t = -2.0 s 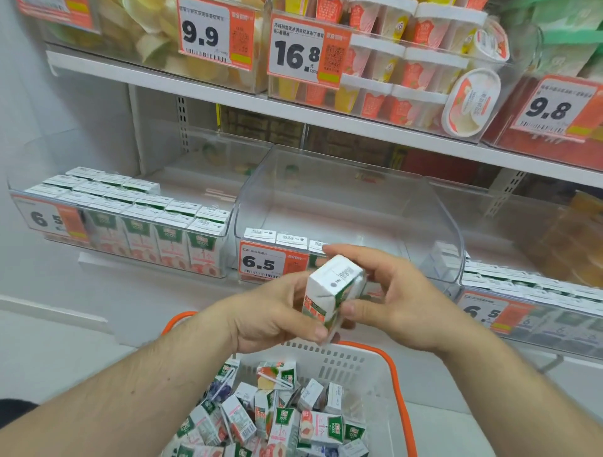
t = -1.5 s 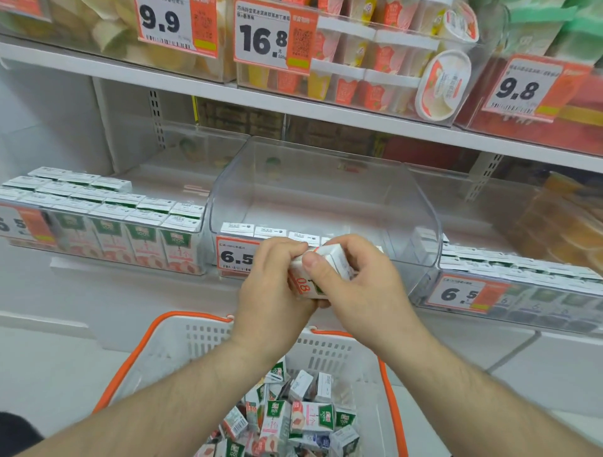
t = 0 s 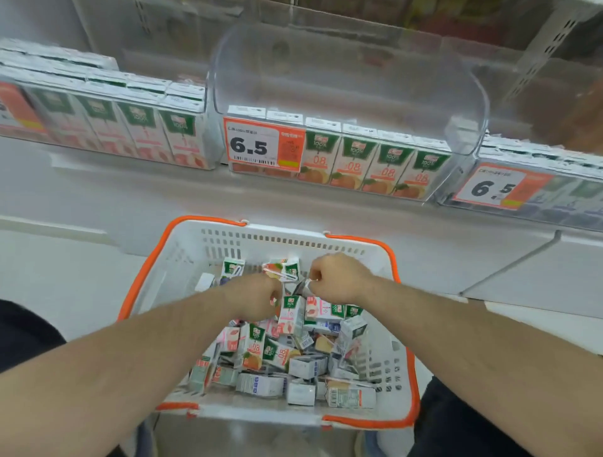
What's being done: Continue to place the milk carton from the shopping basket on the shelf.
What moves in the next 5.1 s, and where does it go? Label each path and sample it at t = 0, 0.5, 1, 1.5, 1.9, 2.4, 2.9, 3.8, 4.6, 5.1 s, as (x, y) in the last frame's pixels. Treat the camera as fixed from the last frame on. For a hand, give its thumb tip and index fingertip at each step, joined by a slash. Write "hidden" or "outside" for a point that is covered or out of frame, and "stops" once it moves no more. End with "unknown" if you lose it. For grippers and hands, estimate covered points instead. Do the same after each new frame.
white and green carton with pink peach print: (325, 308) (316, 304) (313, 310) (308, 283) (302, 201) (271, 171) (204, 122) (109, 59) (122, 65) (122, 65)
white and green carton with orange fruit print: hidden hidden hidden (242, 349) (253, 231) (202, 230) (162, 190) (98, 161) (91, 120) (198, 139)
left hand: (271, 305)/(279, 295) (260, 356)/(261, 348) (257, 362)/(264, 320) (249, 337)/(245, 313) (254, 216)/(253, 194) (261, 191)/(272, 179) (238, 159)/(237, 113) (109, 91)/(88, 52) outside/(54, 0) (161, 55)/(206, 53)
right hand: (312, 280)/(314, 280) (298, 310)/(341, 302) (299, 324)/(333, 302) (306, 312)/(318, 268) (295, 245)/(302, 184) (272, 213)/(268, 136) (227, 173)/(239, 86) (135, 71)/(140, 75) outside (213, 154)/(205, 119)

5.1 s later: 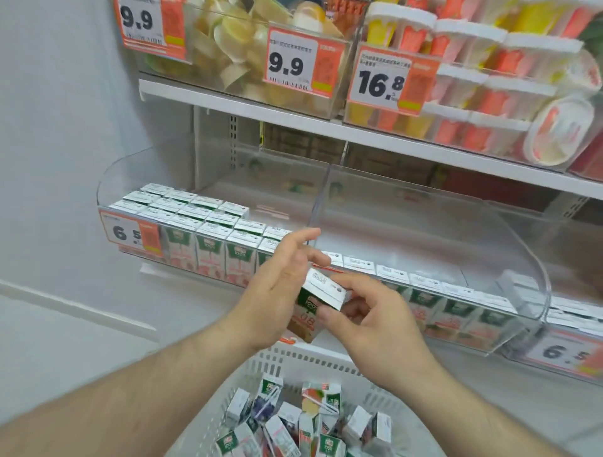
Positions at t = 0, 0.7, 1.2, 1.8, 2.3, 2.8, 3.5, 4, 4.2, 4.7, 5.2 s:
white and green carton with orange fruit print: (315, 303) (334, 235) (327, 246) (329, 246) (338, 237) (339, 239) (329, 245) stops
left hand: (309, 250)/(323, 232) (308, 288)/(317, 271) (309, 291)/(317, 273) (314, 316)/(329, 263) (311, 314)/(327, 263) (309, 316)/(324, 265) (316, 329)/(332, 293) (269, 432)/(271, 430) outside outside outside/(268, 453)
right hand: (314, 307)/(316, 281) (338, 235)/(336, 228) (335, 245)/(332, 251) (333, 241)/(331, 255) (337, 215)/(339, 236) (336, 222)/(338, 243) (354, 223)/(356, 234) (335, 402)/(333, 415) (333, 455)/outside outside outside

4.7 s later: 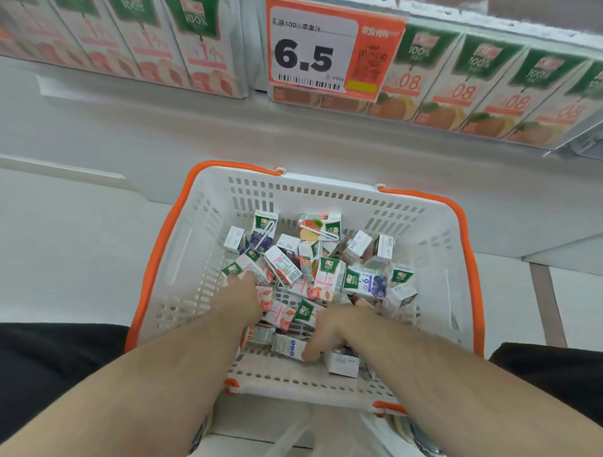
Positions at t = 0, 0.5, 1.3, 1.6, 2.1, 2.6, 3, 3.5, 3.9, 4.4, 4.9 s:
white and green carton with orange fruit print: hidden (344, 346) (386, 209) (388, 163) (395, 118) outside outside outside outside outside outside
white and green carton with orange fruit print: (250, 318) (265, 309) (247, 244) (282, 251) (304, 231) (256, 194) (250, 184) (255, 175) (269, 169) (323, 133) (340, 40)
left hand: (249, 310)/(250, 286) (261, 296)/(267, 276) (376, 173)/(361, 175) (390, 218)/(381, 177) (397, 171)/(400, 89) (359, 92)/outside (319, 57)/outside (304, 49)/outside (307, 19)/outside outside (396, 83)/outside
right hand: (305, 354)/(323, 342) (342, 345)/(339, 323) (394, 196)/(378, 176) (383, 203)/(352, 42) (432, 152)/outside (407, 8)/outside outside outside outside (292, 176)/(327, 120) (347, 112)/(370, 30)

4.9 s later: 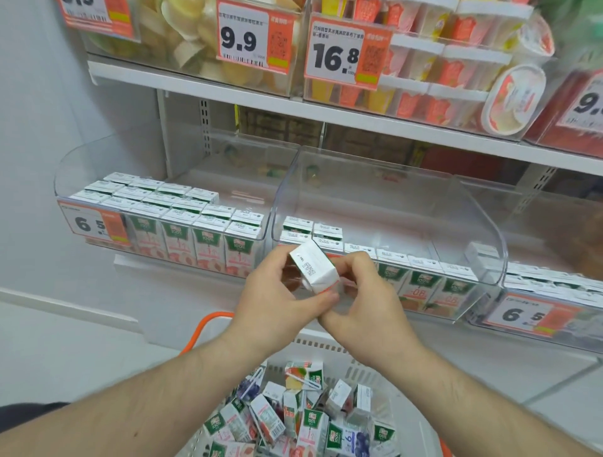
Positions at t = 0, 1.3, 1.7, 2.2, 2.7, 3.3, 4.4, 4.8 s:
white and green carton with orange fruit print: (313, 269) (364, 226) (352, 238) (354, 239) stops
white and green carton with purple grape print: (348, 441) (348, 441) (348, 441) (348, 441) (348, 441) (335, 437) (358, 377) (375, 321)
white and green carton with pink peach print: hidden hidden hidden hidden hidden hidden (305, 388) (277, 362)
left hand: (338, 295)/(317, 254) (302, 298)/(307, 228) (297, 298)/(307, 229) (303, 337)/(314, 290) (260, 419)/(258, 400) (292, 415)/(266, 410) (321, 396)/(333, 386) (316, 326)/(327, 315)
right hand: (316, 305)/(325, 273) (356, 222)/(365, 207) (343, 236)/(353, 247) (340, 241)/(346, 238) (346, 391)/(344, 409) outside/(338, 423) (353, 400)/(351, 365) (366, 348)/(370, 300)

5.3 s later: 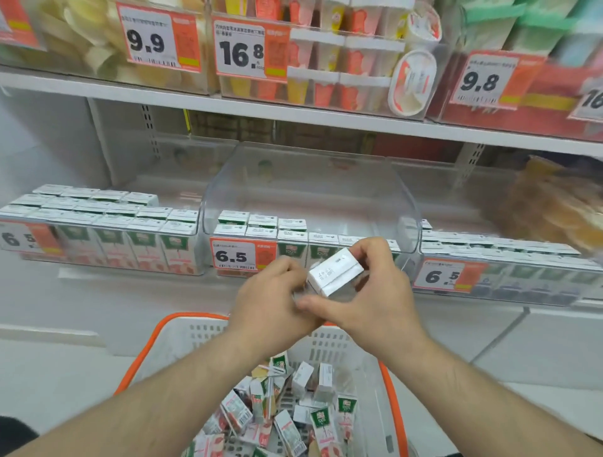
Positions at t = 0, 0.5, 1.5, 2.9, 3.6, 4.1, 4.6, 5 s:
white and green carton with purple grape print: (334, 274) (481, 214) (423, 225) (439, 227) stops
white and green carton with pink peach print: (311, 304) (399, 264) (406, 274) (304, 266) (169, 185) (163, 197) (158, 201) (162, 202)
left hand: (325, 308)/(317, 295) (421, 273)/(425, 233) (429, 274)/(430, 236) (302, 280)/(302, 246) (153, 214)/(145, 211) (128, 220)/(141, 231) (140, 234)/(151, 233) (186, 274)/(185, 270)
right hand: (297, 304)/(343, 261) (485, 204)/(511, 174) (432, 219)/(439, 225) (323, 307)/(297, 250) (160, 171)/(158, 158) (175, 196)/(170, 200) (173, 201)/(168, 214) (162, 209)/(166, 219)

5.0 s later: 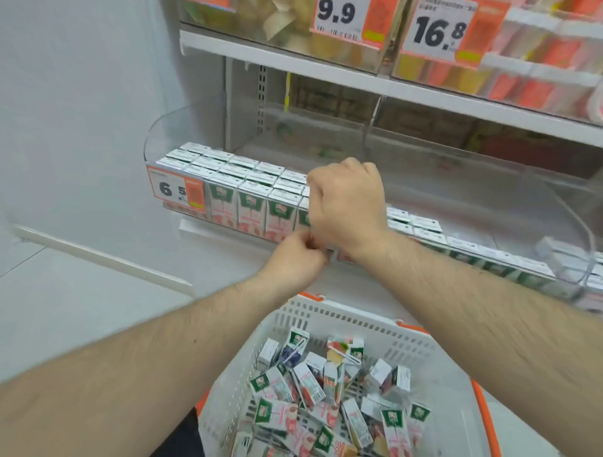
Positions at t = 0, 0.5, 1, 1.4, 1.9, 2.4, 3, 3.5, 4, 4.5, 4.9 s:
white and green carton with orange fruit print: (345, 350) (345, 350) (345, 350) (345, 349) (348, 357) (393, 311) (398, 314) (399, 263) (498, 201) (459, 226) (454, 234)
white and green carton with pink peach print: (276, 415) (276, 415) (276, 415) (282, 426) (293, 391) (331, 302) (335, 346) (362, 326) (369, 312) stops
left hand: (323, 255)/(324, 252) (320, 336)/(326, 333) (284, 383)/(282, 392) (309, 418)/(263, 384) (321, 363)/(303, 378) (352, 283)/(346, 304) (381, 325)/(394, 294) (391, 280)/(402, 245) (390, 252)/(391, 209) (374, 256)/(387, 211) (373, 252)/(389, 210)
right hand: (322, 189)/(323, 199) (383, 314)/(373, 323) (374, 374)/(380, 358) (339, 340)/(346, 367) (340, 354)/(362, 348) (389, 335)/(403, 299) (413, 331)/(393, 293) (446, 306)/(439, 237) (513, 205)/(519, 172) (465, 228)/(454, 207) (463, 242)/(454, 208)

